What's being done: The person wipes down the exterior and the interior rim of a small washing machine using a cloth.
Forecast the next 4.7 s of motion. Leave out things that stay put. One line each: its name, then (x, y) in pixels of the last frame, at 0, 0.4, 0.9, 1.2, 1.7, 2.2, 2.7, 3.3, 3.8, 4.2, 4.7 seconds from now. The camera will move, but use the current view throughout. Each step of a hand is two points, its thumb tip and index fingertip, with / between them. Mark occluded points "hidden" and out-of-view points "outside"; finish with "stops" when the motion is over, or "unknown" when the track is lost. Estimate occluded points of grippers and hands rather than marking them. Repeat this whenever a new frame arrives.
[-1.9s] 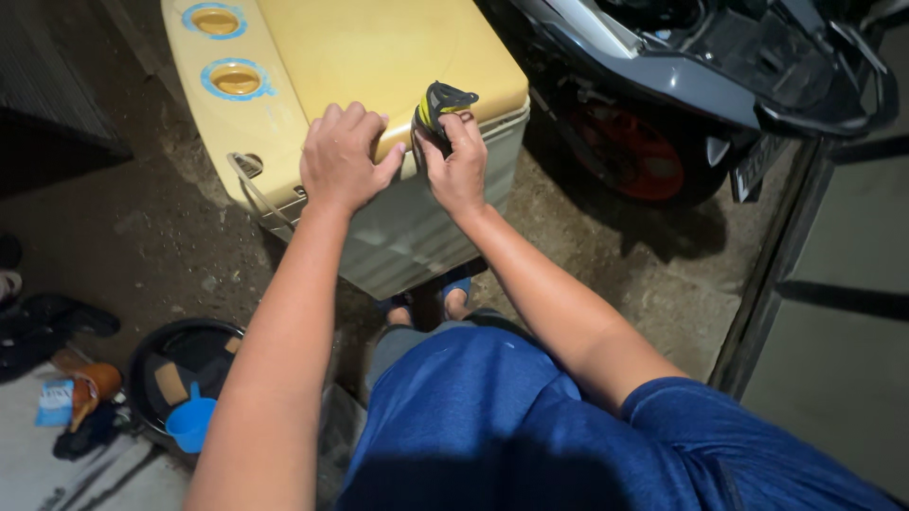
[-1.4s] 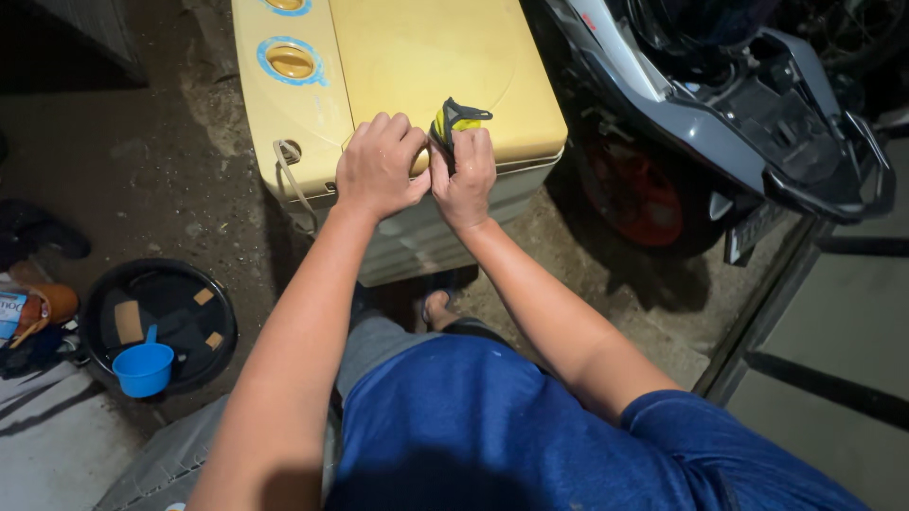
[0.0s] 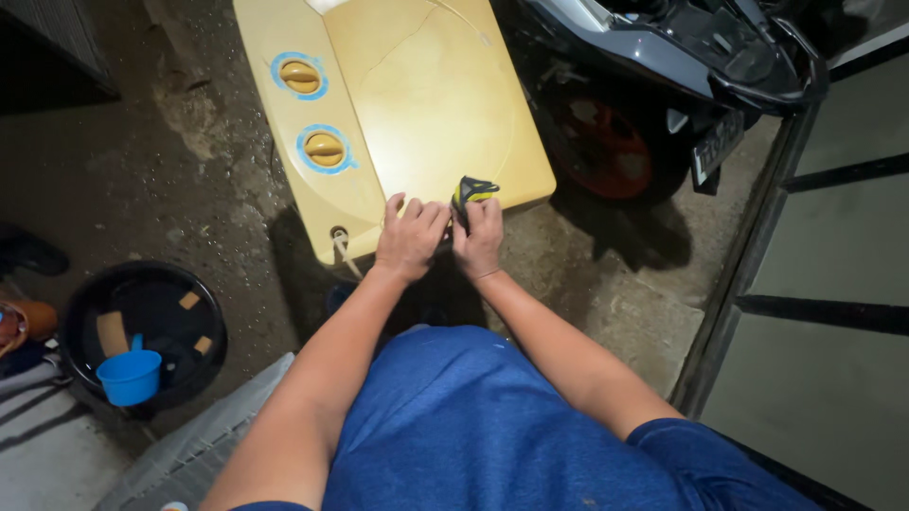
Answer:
small yellow-topped washing machine: (398, 114) (395, 139) (409, 159) (409, 159) (399, 161) (397, 164) (416, 162) (411, 161) (409, 160) (408, 163) (417, 160)
gray and yellow cloth: (472, 196) (472, 229) (415, 228) (291, 247) (221, 238) (250, 225) (275, 190) (365, 210) (340, 142) (359, 201) (352, 158)
left hand: (439, 233)/(444, 208) (441, 271)/(455, 248) (384, 223)/(377, 202) (281, 230)/(281, 222) (227, 230)/(182, 226) (258, 220)/(227, 208) (276, 186)/(282, 177) (382, 239)/(381, 224) (361, 155)/(359, 167) (375, 223)/(373, 217) (371, 180)/(358, 172)
right hand: (455, 215)/(463, 207) (468, 256)/(469, 237) (424, 232)/(424, 212) (301, 241)/(305, 222) (299, 217)/(296, 164) (302, 214)/(297, 162) (338, 191)/(341, 139) (359, 177)/(370, 128) stops

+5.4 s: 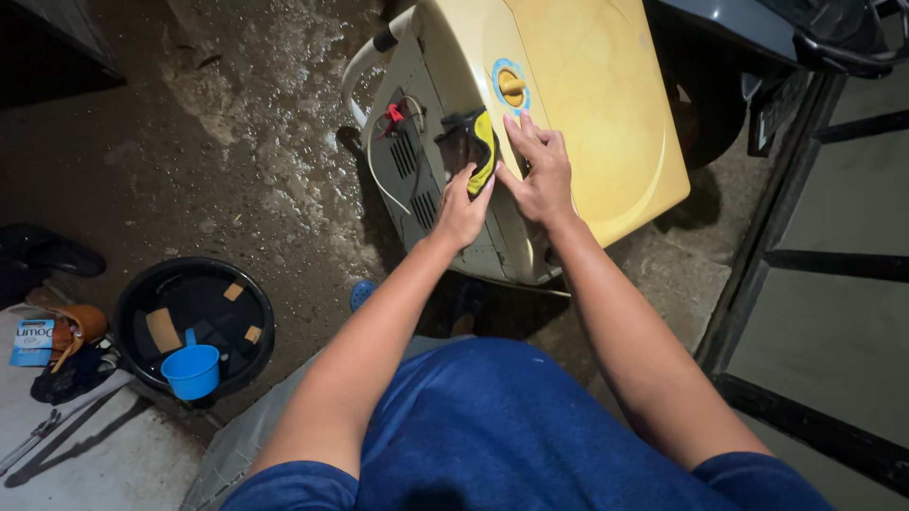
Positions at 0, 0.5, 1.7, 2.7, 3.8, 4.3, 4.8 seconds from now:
small yellow-topped washing machine: (528, 131) (543, 121) (586, 149) (593, 182) (603, 171) (609, 153) (609, 132)
gray and yellow cloth: (470, 148) (433, 11) (467, 169) (484, 250) (505, 259) (474, 90) (465, 60)
left hand: (489, 181)/(477, 166) (456, 32)/(441, 17) (490, 189)/(485, 185) (504, 271)/(498, 259) (524, 289)/(507, 269) (491, 115)/(475, 79) (483, 90)/(469, 58)
right hand: (498, 169)/(508, 116) (502, 164)/(518, 111) (495, 193)/(505, 144) (508, 245)/(501, 178) (522, 205)/(510, 173) (535, 197)/(524, 171) (531, 193)/(523, 163)

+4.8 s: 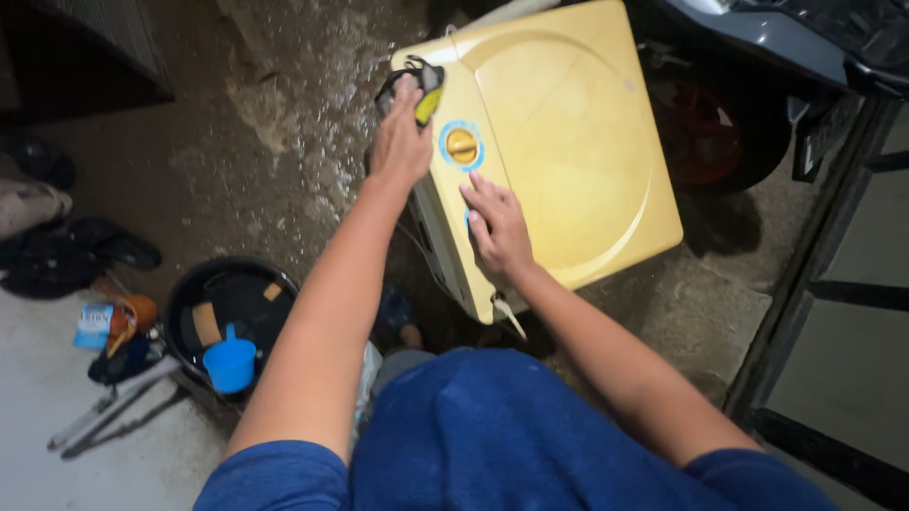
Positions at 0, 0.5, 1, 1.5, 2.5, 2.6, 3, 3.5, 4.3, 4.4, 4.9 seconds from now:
small yellow-topped washing machine: (537, 156) (536, 150) (527, 153) (537, 166) (576, 144) stops
gray and yellow cloth: (412, 91) (419, 77) (457, 101) (434, 110) (597, 145) (588, 118) (527, 129) (521, 99) (547, 142) (546, 102) (581, 209)
left hand: (430, 118)/(417, 89) (443, 107)/(434, 74) (469, 139)/(475, 110) (448, 143)/(449, 112) (531, 199)/(523, 147) (510, 179)/(491, 136) (526, 184)/(497, 143) (529, 185)/(504, 145) (535, 181)/(508, 142) (535, 182)/(508, 143) (543, 175)/(512, 135)
right hand: (473, 215)/(463, 187) (473, 212)/(464, 183) (471, 211)/(460, 182) (478, 213)/(468, 184) (611, 149)/(585, 141) (576, 140)/(566, 150) (524, 172)/(521, 122) (520, 138)/(523, 79) (545, 185)/(555, 123) (535, 143)/(553, 85) (574, 251)/(572, 197)

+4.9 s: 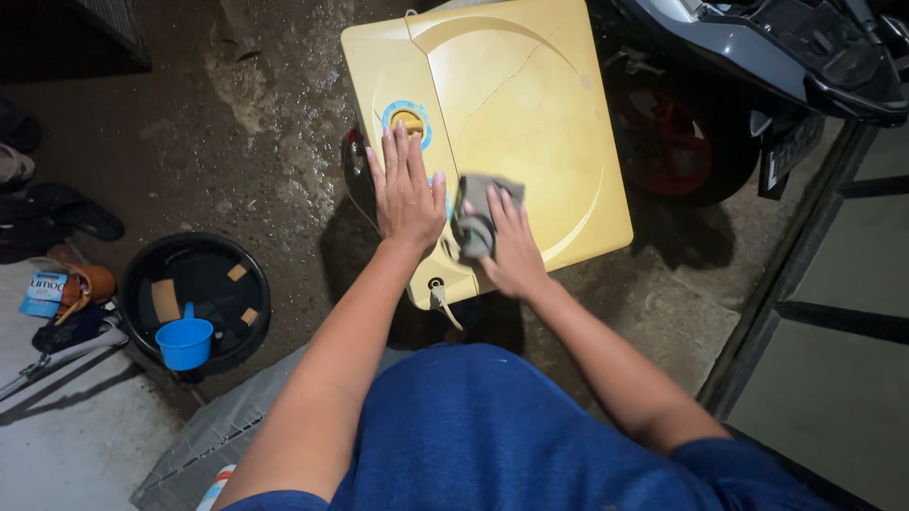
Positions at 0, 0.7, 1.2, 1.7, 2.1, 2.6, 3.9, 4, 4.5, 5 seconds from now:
gray and yellow cloth: (486, 213) (509, 71) (474, 196) (482, 55) (570, 150) (508, 157) (522, 172) (525, 142) (515, 209) (568, 96)
left hand: (442, 175)/(412, 132) (451, 178)/(423, 132) (454, 176)/(425, 131) (458, 173)/(425, 125) (455, 175)/(421, 129) (459, 178)/(426, 129) (454, 174)/(421, 128) (455, 177)/(423, 131) (465, 183)/(436, 135) (470, 193)/(439, 142)
right hand: (478, 254)/(476, 200) (489, 105)/(523, 55) (465, 237)/(481, 177) (472, 92)/(495, 35) (539, 181)/(583, 141) (491, 195)/(503, 137) (485, 183)/(524, 145) (486, 155)/(526, 114) (494, 236)/(512, 185) (529, 119)/(560, 65)

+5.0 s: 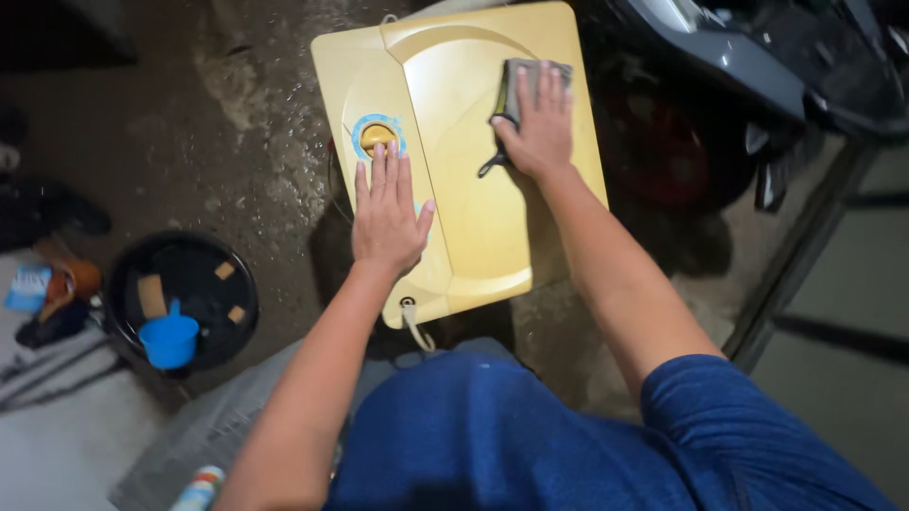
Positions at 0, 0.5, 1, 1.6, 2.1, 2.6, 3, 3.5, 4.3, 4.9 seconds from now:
gray and yellow cloth: (533, 95) (508, 247) (441, 127) (430, 133) (422, 137) (385, 119) (545, 81) (525, 129) (560, 112) (480, 41)
left hand: (432, 198)/(398, 147) (442, 227)/(408, 184) (433, 229)/(397, 185) (420, 224)/(385, 181) (416, 221)/(382, 180) (424, 219)/(386, 177) (424, 221)/(387, 181) (429, 219)/(396, 174) (429, 215)/(393, 173) (427, 207)/(392, 163)
right hand: (495, 120)/(523, 64) (507, 285)/(499, 231) (431, 171)/(426, 114) (432, 167)/(415, 121) (445, 153)/(407, 145) (419, 148)/(373, 122) (535, 111)/(532, 65) (508, 158)/(513, 116) (537, 135)/(553, 92) (461, 75)/(464, 25)

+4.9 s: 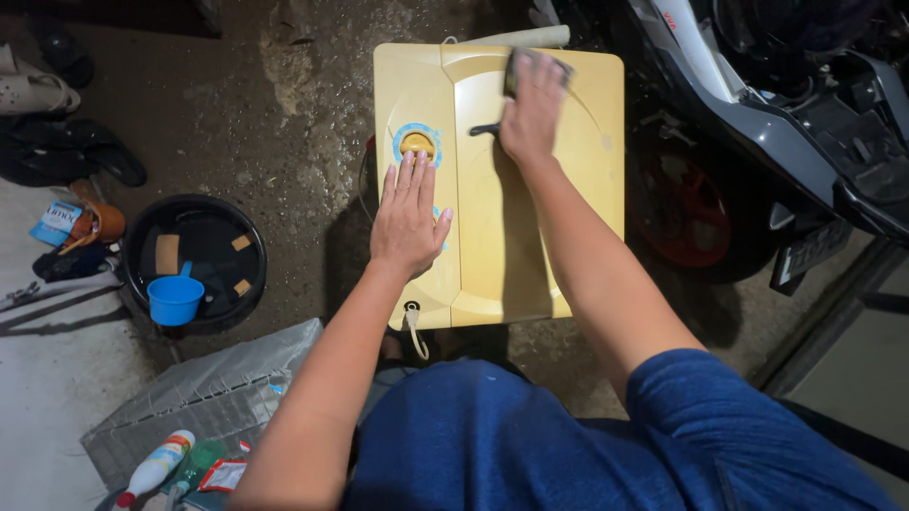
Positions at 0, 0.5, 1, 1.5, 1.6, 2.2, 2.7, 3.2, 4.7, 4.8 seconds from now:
gray and yellow cloth: (537, 75) (504, 95) (552, 216) (478, 306) (496, 313) (622, 290) (633, 303) (646, 318) (503, 237) (520, 253)
left hand: (449, 211)/(428, 161) (451, 214)/(430, 164) (438, 204)/(428, 157) (435, 270)/(430, 231) (445, 281)/(445, 242) (518, 310)/(518, 267) (534, 318)/(525, 281) (528, 316)/(516, 281) (513, 293)/(496, 262) (513, 291)/(496, 260)
right hand: (511, 102)/(527, 57) (498, 124)/(493, 81) (530, 230)/(542, 196) (479, 337)/(463, 303) (495, 346)/(482, 312) (619, 310)/(621, 284) (516, 406)/(504, 389) (649, 326)/(644, 308) (499, 272)/(483, 237) (516, 297)/(495, 266)

